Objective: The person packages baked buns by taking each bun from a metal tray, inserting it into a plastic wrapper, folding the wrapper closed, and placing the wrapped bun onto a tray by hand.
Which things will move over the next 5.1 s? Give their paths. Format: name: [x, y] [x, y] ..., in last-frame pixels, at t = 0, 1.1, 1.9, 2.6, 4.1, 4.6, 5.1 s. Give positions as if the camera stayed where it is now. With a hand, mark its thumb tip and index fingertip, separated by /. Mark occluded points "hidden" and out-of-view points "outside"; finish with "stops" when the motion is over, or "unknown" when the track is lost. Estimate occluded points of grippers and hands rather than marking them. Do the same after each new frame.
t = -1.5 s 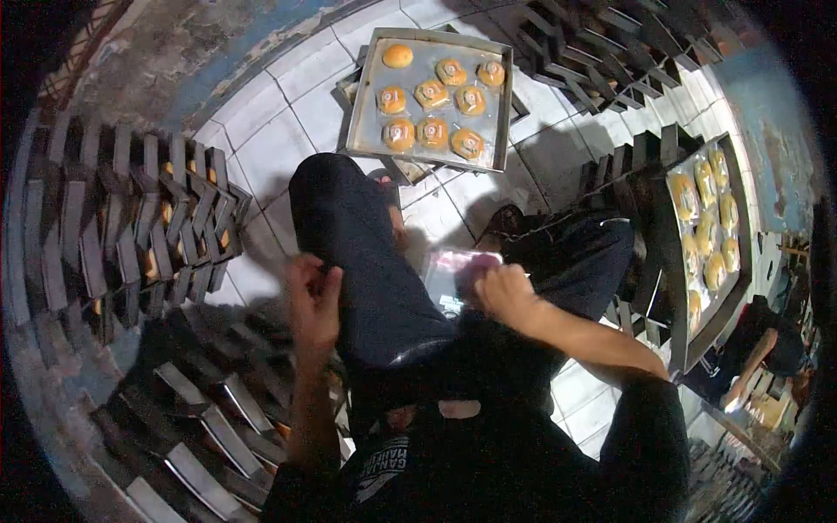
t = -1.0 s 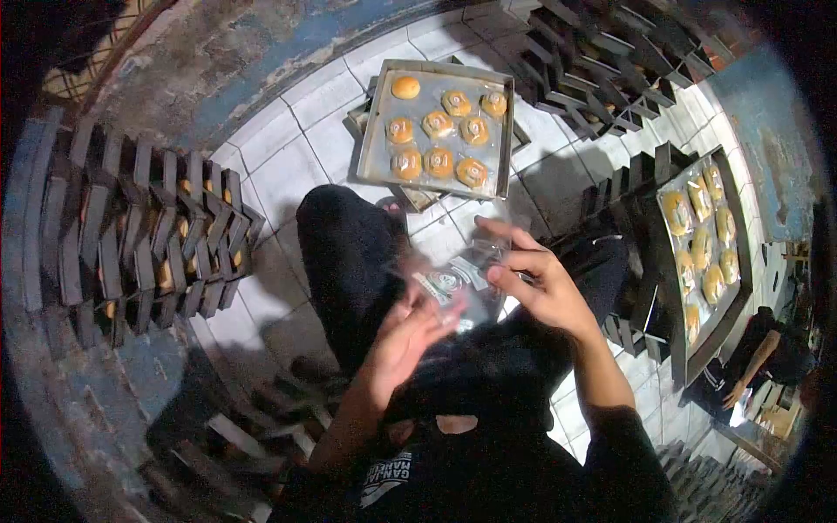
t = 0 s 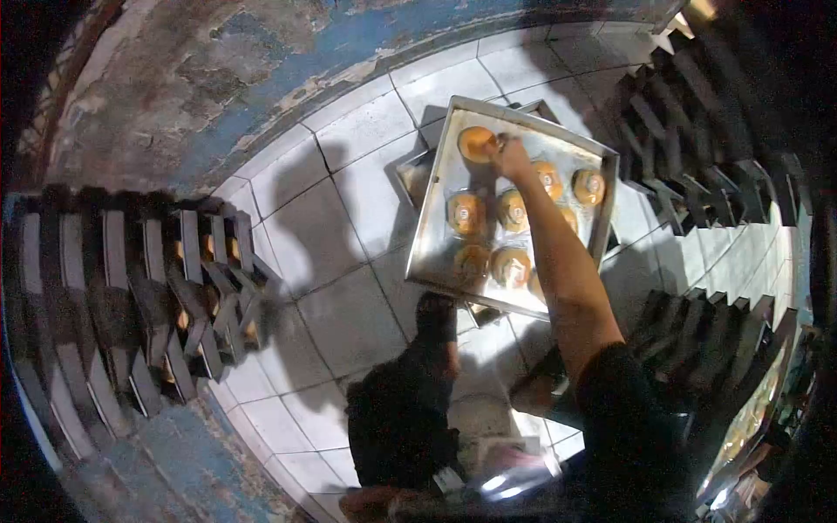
round golden bun: [476, 144] outside [469, 495] [389, 471] [448, 457] [530, 304] [496, 150]
clear plastic wrapper: [490, 486] [496, 482] [469, 441] [393, 423] [447, 445] [533, 305] [497, 156]
left hand: [397, 487]/[379, 485] outside outside outside outside [391, 514]/[375, 504] [388, 512]/[372, 504]
right hand: [478, 148]/[494, 144] outside outside outside outside [553, 492]/[582, 460] [576, 361]/[582, 324]

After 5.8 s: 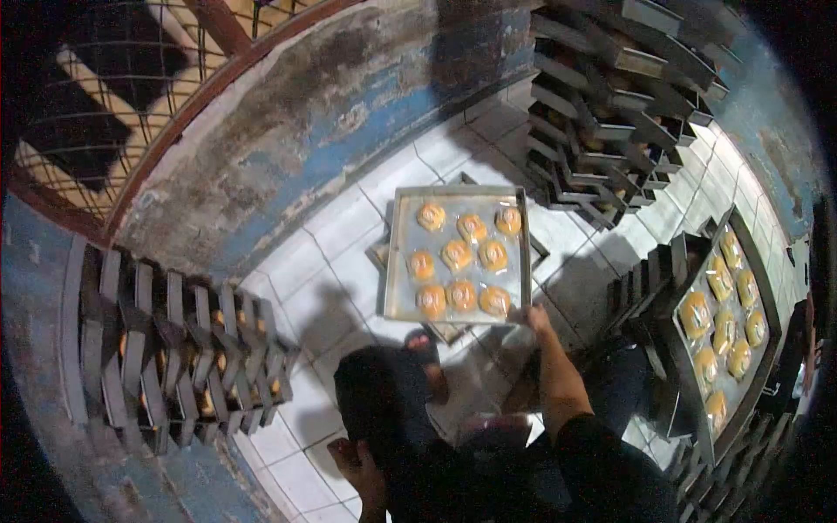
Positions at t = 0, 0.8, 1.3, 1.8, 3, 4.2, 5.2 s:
metal baking tray of buns: [458, 255] [470, 245] [745, 272] [747, 359] [742, 327] stops
round golden bun: hidden hidden hidden [453, 308] [453, 308] [438, 318] [459, 514]
clear plastic wrapper: hidden hidden hidden hidden [479, 442] [427, 383] [467, 494]
left hand: [363, 443]/[351, 446] [370, 445]/[363, 442] [356, 448]/[354, 450] [358, 444]/[354, 445] [452, 468]/[460, 445] [381, 405]/[376, 400] outside/[474, 486]
right hand: [522, 307]/[522, 309] [534, 340]/[533, 322] [708, 475]/[709, 449] [710, 438]/[703, 430] [499, 467]/[509, 458] [443, 304]/[433, 295] outside/[456, 518]

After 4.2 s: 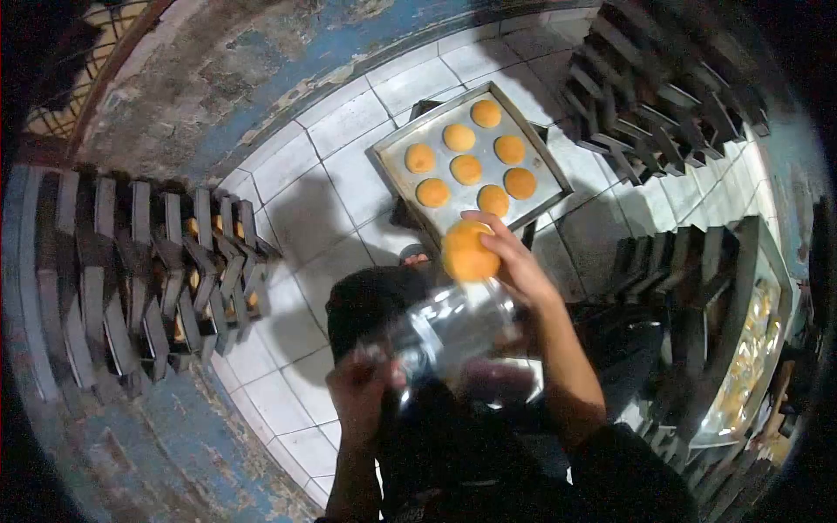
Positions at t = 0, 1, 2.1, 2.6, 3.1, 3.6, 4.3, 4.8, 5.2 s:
round golden bun: [469, 251] [475, 464] [379, 343] [416, 365] [416, 359] [436, 386] [453, 229] stops
clear plastic wrapper: [445, 329] [477, 408] [387, 321] [418, 334] [420, 348] [438, 381] [453, 232] stops
clear plastic wrapper: hidden hidden hidden hidden hidden hidden hidden [485, 395] [483, 434]
left hand: [392, 361]/[384, 351] [469, 508]/[492, 463] [310, 437]/[364, 400] [368, 445]/[357, 430] [363, 462]/[353, 463] [382, 428]/[365, 418] [373, 406]/[347, 394] [399, 419]/[381, 407] [467, 443]/[465, 406]
right hand: [482, 236]/[466, 219] outside/[484, 513] [444, 503]/[437, 498] [421, 457]/[428, 442] [450, 464]/[453, 454] [452, 438]/[439, 428] [486, 282]/[495, 261] [508, 412]/[506, 398] [524, 449]/[532, 440]

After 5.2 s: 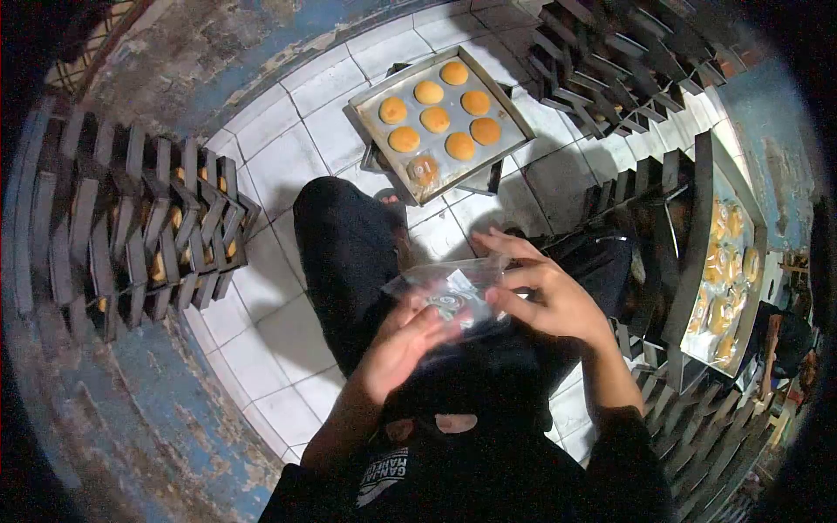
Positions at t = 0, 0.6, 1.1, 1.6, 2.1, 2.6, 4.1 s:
round golden bun: [459, 146] [459, 146] [450, 136] [469, 186] [458, 266] [438, 347] [335, 251]
clear plastic wrapper: [447, 294] [410, 246] [418, 265] [381, 234] [434, 307] [445, 333] [344, 240]
left hand: [431, 310]/[428, 277] [359, 246]/[353, 244] [361, 248]/[349, 242] [349, 237]/[350, 241] [400, 319]/[396, 277] [433, 390]/[442, 355] [247, 280]/[297, 228]
right hand: [492, 301]/[499, 294] [452, 158]/[452, 164] [450, 138]/[465, 136] [494, 162]/[478, 145] [480, 315]/[474, 229] [480, 396]/[455, 348] [364, 332]/[353, 315]

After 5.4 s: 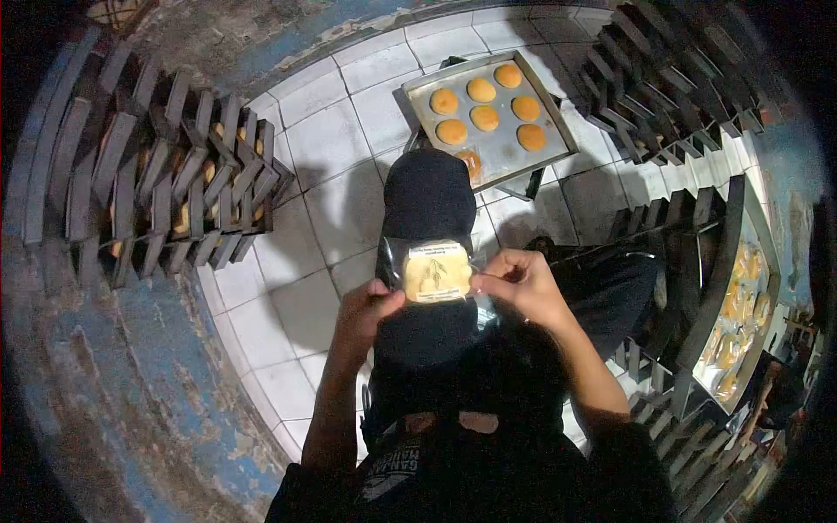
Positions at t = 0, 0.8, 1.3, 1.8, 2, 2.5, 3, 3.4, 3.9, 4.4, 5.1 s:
round golden bun: [437, 273] [517, 150] [507, 151] stops
clear plastic wrapper: [435, 271] [517, 151] [507, 153] stops
round golden bun: [531, 137] [531, 137] [531, 137] [531, 137] [531, 137] [531, 137] [521, 120] [538, 153] [528, 276] [502, 330] [464, 212]
clear plastic wrapper: hidden hidden [494, 290] [514, 280] [513, 252] [462, 194] [466, 191] [453, 170] [491, 322] [501, 346] [469, 229]
left hand: [399, 290]/[387, 306] [387, 254]/[365, 247] [389, 260]/[371, 252] [487, 301]/[468, 257] [488, 270]/[497, 268] [413, 203]/[404, 204] [415, 195]/[400, 193] [424, 182]/[420, 188] [473, 321]/[475, 270] [494, 367]/[508, 324] [416, 191]/[477, 175]
right hand: [476, 282]/[481, 277] [528, 163]/[536, 153] [515, 298]/[538, 291] [545, 300]/[542, 291] [578, 257]/[604, 259] [520, 140]/[524, 149] [516, 121]/[531, 119] [565, 122]/[531, 115] [553, 305]/[560, 234] [552, 383]/[541, 331] [473, 346]/[471, 313]

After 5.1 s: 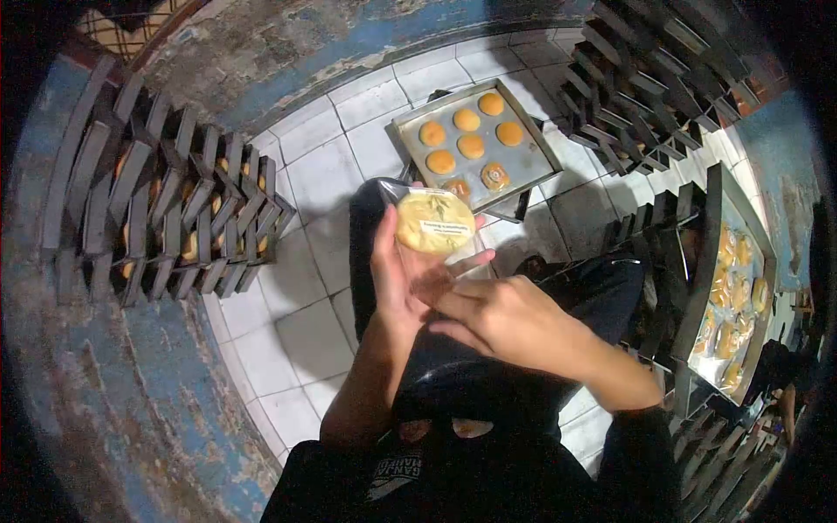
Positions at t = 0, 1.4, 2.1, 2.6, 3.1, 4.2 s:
round golden bun: [434, 222] [386, 240] [420, 293] [425, 277] [471, 243] [521, 166]
clear plastic wrapper: [435, 233] [392, 253] [422, 289] [425, 277] [470, 248] [521, 168]
left hand: [389, 204]/[444, 189] [326, 254]/[351, 225] [367, 262]/[355, 273] [390, 295]/[382, 302] [385, 263]/[363, 252] [377, 269]/[361, 261]
right hand: [445, 335]/[441, 306] [416, 254]/[417, 237] [455, 242]/[458, 237] [457, 275]/[462, 274] [502, 230]/[492, 217] [500, 320]/[507, 314]

